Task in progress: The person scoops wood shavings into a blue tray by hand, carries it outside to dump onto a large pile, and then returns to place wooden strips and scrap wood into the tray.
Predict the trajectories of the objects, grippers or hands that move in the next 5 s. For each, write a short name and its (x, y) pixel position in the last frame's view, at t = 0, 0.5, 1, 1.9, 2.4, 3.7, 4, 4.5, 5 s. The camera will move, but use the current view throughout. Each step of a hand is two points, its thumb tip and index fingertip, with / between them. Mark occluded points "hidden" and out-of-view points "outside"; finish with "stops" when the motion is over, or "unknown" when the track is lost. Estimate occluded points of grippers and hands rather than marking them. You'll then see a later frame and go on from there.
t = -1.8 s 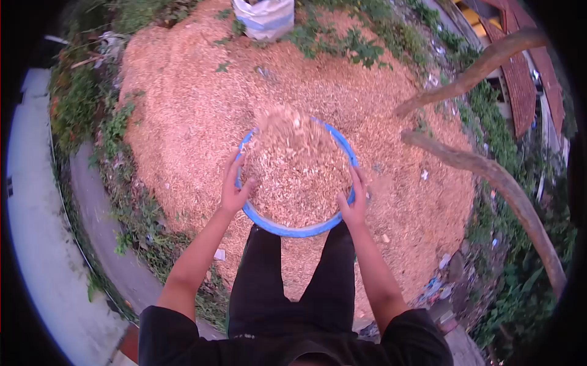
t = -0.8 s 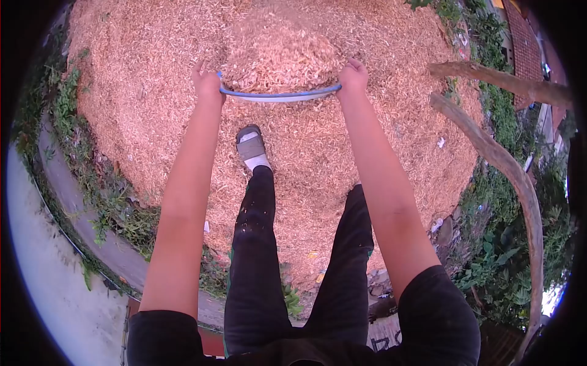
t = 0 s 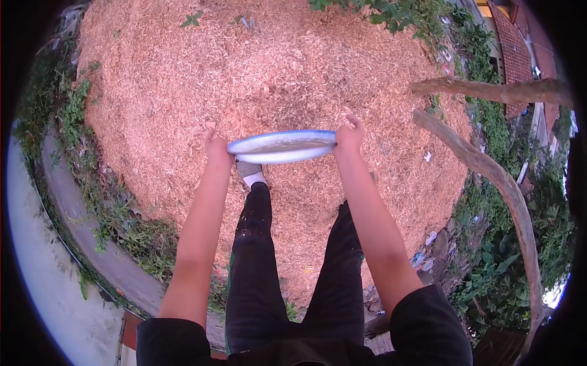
round blue-rimmed floral tray: (283, 146) (291, 145) (284, 123) (315, 151) (255, 107) (323, 146) (345, 82) (333, 119) (344, 126)
left hand: (225, 140)/(212, 128) (235, 154)/(227, 138) (230, 124)/(224, 110) (265, 157)/(264, 141) (207, 124)/(201, 113) (278, 143)/(280, 126) (300, 59)/(301, 45) (282, 121)/(274, 104) (311, 136)/(289, 120)
right hand: (337, 130)/(346, 116) (344, 152)/(353, 131) (332, 136)/(346, 120) (361, 167)/(375, 152) (297, 95)/(307, 79) (359, 166)/(371, 155) (380, 94)/(391, 89) (370, 128)/(380, 114) (380, 133)/(388, 122)

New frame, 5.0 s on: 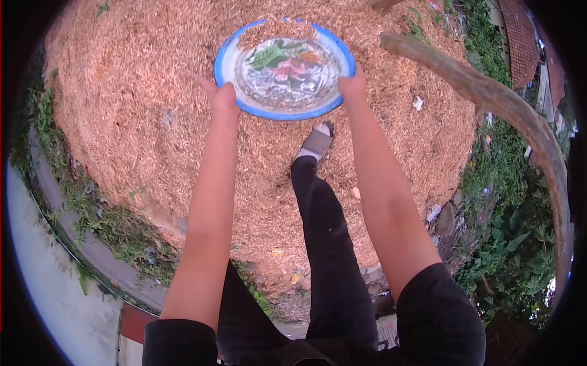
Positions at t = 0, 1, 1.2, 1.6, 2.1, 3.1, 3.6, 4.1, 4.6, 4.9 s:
round blue-rimmed floral tray: (284, 70) (190, 157) (209, 162) (293, 111) (312, 115) (217, 211) (227, 185) (329, 161) (329, 230) (341, 262)
left hand: (233, 87)/(210, 74) (161, 185)/(147, 173) (182, 191)/(166, 177) (247, 135)/(230, 113) (276, 141)/(253, 121) (203, 238)/(187, 232) (212, 219)/(194, 211) (282, 193)/(264, 170) (283, 268)/(269, 259) (303, 281)/(281, 274)
right hand: (342, 77)/(354, 63) (240, 151)/(248, 130) (261, 154)/(270, 132) (352, 119)/(364, 101) (364, 114)/(372, 96) (248, 191)/(249, 172) (263, 153)/(258, 132) (385, 155)/(392, 136) (392, 202)/(392, 178) (394, 239)/(392, 219)

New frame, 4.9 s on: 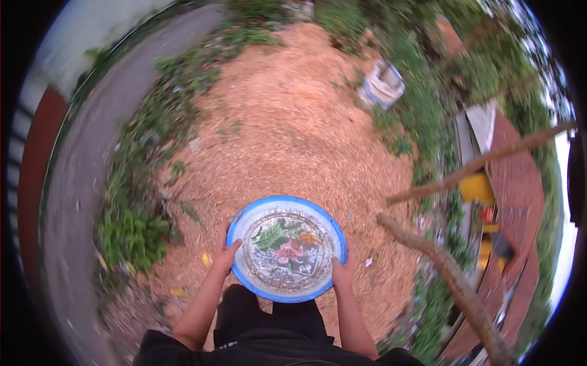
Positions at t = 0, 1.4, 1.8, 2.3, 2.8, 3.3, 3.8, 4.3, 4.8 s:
round blue-rimmed floral tray: (287, 249) (86, 320) (76, 347) hidden hidden hidden hidden hidden hidden
left hand: (239, 240)/(226, 224) (97, 345)/(95, 343) unknown
right hand: (334, 258)/(345, 239) (74, 286)/(64, 271) (60, 315)/(53, 310) unknown

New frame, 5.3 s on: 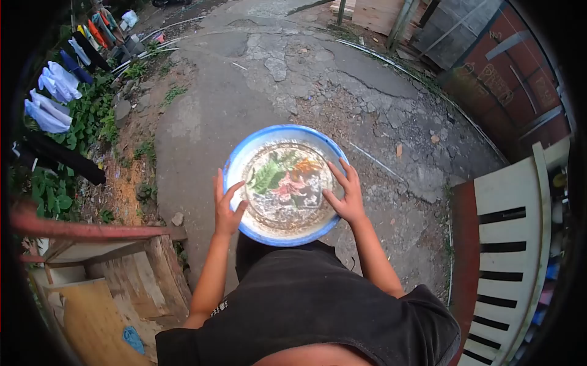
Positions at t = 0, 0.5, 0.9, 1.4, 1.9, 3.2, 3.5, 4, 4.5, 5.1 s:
round blue-rimmed floral tray: (286, 186) (241, 56) (266, 6) outside outside outside outside outside outside outside
left hand: (249, 199)/(242, 184) (212, 82)/(214, 82) (245, 19)/(246, 18) outside outside outside outside outside outside outside
right hand: (323, 192)/(331, 164) (275, 79)/(282, 62) (295, 29)/(304, 19) outside outside outside outside outside outside outside

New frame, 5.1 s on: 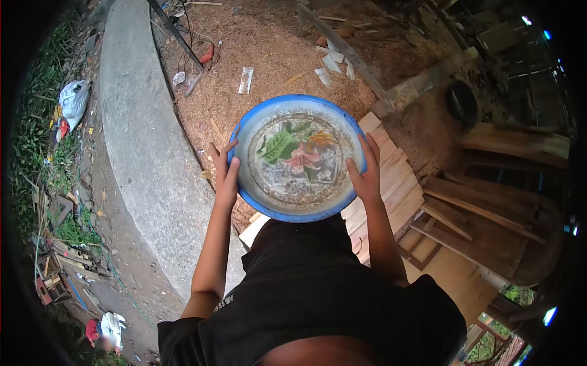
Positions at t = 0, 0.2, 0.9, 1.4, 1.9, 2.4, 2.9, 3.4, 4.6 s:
round blue-rimmed floral tray: (297, 158) (286, 122) (272, 120) (269, 117) stops
short tan wooden strip: (295, 78) (295, 78) (295, 78) (295, 78) (287, 86) (266, 118) (265, 112) stops
long tan wooden strip: (216, 129) (216, 129) (216, 129) (216, 129) (216, 129) (216, 129) (220, 145) (234, 125) (261, 114)
short pale wooden strip: hidden hidden (216, 159) (216, 159) (216, 159) (216, 159) (216, 159) (216, 159) (224, 185)
left hand: (239, 159)/(236, 143) (241, 127)/(238, 120) (249, 135)/(240, 129) (241, 137)/(236, 133) (244, 134)/(239, 131) (239, 143)/(235, 140) (227, 159)/(223, 159) (236, 133)/(233, 133) (227, 181)/(224, 185)
right hand: (348, 160)/(359, 137) (327, 127)/(336, 106) (297, 118)/(304, 112) (301, 97)/(300, 91) (293, 95)/(294, 90) (268, 122)/(272, 119) (261, 128)/(260, 126) (255, 133)/(254, 130) (272, 127)/(268, 116)

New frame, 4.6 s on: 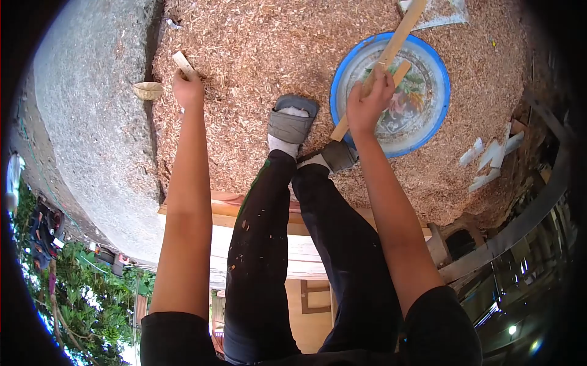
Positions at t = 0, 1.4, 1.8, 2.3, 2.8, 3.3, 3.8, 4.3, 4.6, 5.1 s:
round blue-rimmed floral tray: (390, 94) (390, 94) (390, 94) (390, 94) (390, 94) (390, 94) (390, 94) (390, 94) (350, 71) (340, 56)
long tan wooden strip: (383, 64) (368, 37) (368, 37) (368, 37) (368, 37) (368, 37) (368, 37) (368, 37) (368, 37) (361, 34)
short pale wooden strip: (185, 66) (380, 118) (434, 98) (438, 95) (460, 87) (460, 87) (460, 87) (460, 87) (460, 87) hidden
long thin wooden slat: hidden outside outside (352, 32) (323, 59) (341, 53) (341, 53) (341, 53) (341, 53) (332, 70)
flat white scrap board: (437, 11) (437, 11) (437, 11) (437, 11) (437, 11) (437, 11) outside (487, 92) (401, 76) (380, 65)
left hand: (193, 70)/(184, 70) outside outside outside (340, 6)/outside outside outside (435, 61)/(439, 47) (338, 24)/outside (323, 3)/outside
right hand: (357, 84)/(377, 66) (326, 127)/(320, 113) (369, 121)/(375, 119) (358, 110)/(367, 106) (361, 111)/(365, 107) (396, 31)/(395, 29) (408, 3)/(418, 7) (451, 96)/(464, 106) (370, 98)/(385, 97) (353, 111)/(363, 112)

